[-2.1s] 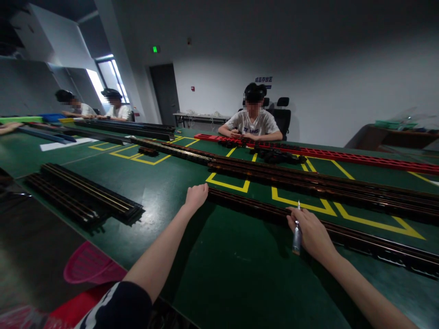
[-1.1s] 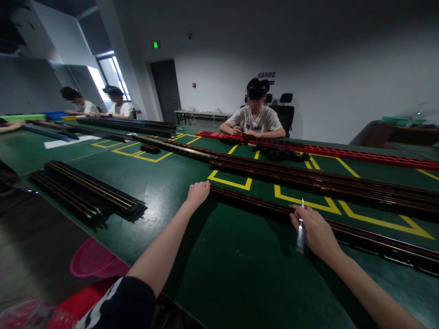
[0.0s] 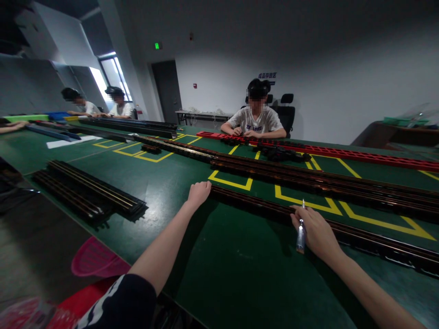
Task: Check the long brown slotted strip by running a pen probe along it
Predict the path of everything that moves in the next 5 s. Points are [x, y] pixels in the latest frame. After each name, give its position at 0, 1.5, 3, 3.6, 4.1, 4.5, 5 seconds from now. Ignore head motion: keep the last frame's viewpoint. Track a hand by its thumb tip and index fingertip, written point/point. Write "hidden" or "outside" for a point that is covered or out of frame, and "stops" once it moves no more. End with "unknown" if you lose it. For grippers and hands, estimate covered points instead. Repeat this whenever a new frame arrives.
silver pen probe: [301, 234] [286, 206] [232, 192] [236, 190] [236, 189] [237, 188] [240, 186]
long brown slotted strip: [329, 230] [324, 222] [310, 217] stops
right hand: [291, 216]/[289, 213] [272, 197]/[273, 196] [218, 190]/[217, 190] [222, 190]/[222, 189] [221, 187]/[222, 189] stops

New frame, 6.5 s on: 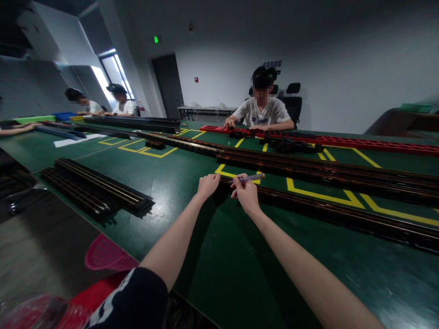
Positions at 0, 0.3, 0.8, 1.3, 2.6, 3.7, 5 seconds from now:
silver pen probe: [250, 178] [250, 178] [250, 178] [250, 178] [250, 178] [250, 178] [262, 183]
right hand: [233, 177]/[234, 181] [234, 177]/[233, 181] [233, 177]/[233, 182] [233, 177]/[233, 181] [233, 176]/[233, 181] [233, 176]/[233, 182] [244, 181]/[243, 186]

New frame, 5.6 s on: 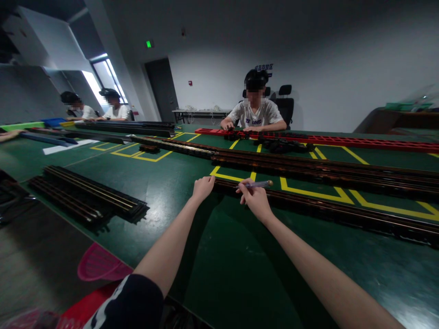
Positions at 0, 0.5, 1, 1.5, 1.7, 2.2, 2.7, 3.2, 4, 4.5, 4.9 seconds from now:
silver pen probe: [257, 185] [262, 183] [260, 183] [261, 183] [262, 182] [262, 183] [261, 183] [262, 183] [265, 183] [274, 188] [280, 189]
long brown slotted strip: [322, 209] [323, 209] [323, 209] [323, 209] [323, 209] [323, 210] [323, 209] [323, 210] [330, 211] [345, 214] [345, 214]
left hand: [213, 178]/[214, 183] [213, 178]/[213, 183] [213, 178]/[214, 184] [212, 178]/[213, 184] [212, 177]/[213, 185] [213, 176]/[214, 185] [212, 177]/[213, 184] [213, 177]/[213, 185] [212, 175]/[213, 175] [231, 183]/[235, 180] [237, 190]/[241, 183]
right hand: [238, 183]/[238, 189] [243, 181]/[243, 188] [241, 181]/[242, 188] [243, 180]/[243, 187] [243, 180]/[243, 187] [242, 181]/[243, 187] [243, 181]/[243, 187] [243, 181]/[243, 187] [246, 180]/[246, 188] [253, 185]/[253, 191] [257, 185]/[257, 191]

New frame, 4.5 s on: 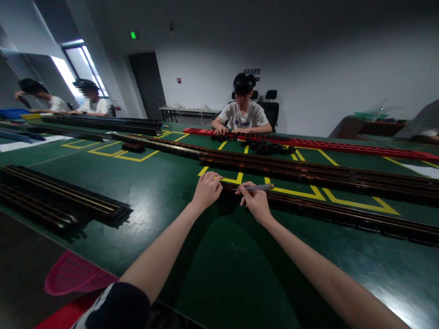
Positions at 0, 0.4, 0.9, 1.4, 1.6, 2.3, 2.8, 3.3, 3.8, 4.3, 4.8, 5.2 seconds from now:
silver pen probe: [258, 187] [263, 188] [264, 188] [263, 188] [263, 189] [263, 189] [268, 188] stops
left hand: [218, 183]/[222, 180] [224, 190]/[228, 183] [224, 190]/[227, 185] [225, 190]/[227, 185] [224, 190]/[227, 185] [224, 190]/[227, 185] [224, 189]/[227, 184] [224, 189]/[227, 184] [224, 189]/[228, 183] [224, 189]/[228, 185] [224, 189]/[228, 183] [223, 189]/[231, 184]
right hand: [238, 185]/[239, 190] [242, 185]/[242, 191] [244, 185]/[245, 191] [243, 186]/[243, 192] [243, 187]/[244, 192] [243, 188]/[244, 192] [247, 186]/[247, 190] stops

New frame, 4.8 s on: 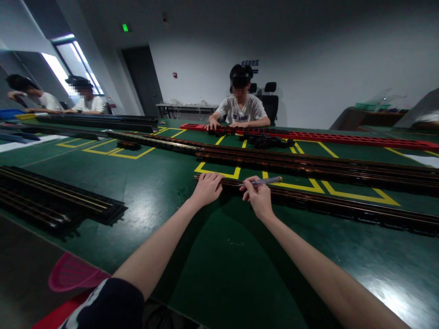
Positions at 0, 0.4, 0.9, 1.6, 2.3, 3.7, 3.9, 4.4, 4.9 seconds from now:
long brown slotted strip: [314, 203] [314, 203] [309, 201] [308, 201] [309, 201] [308, 201] [308, 201] [304, 200] [300, 200]

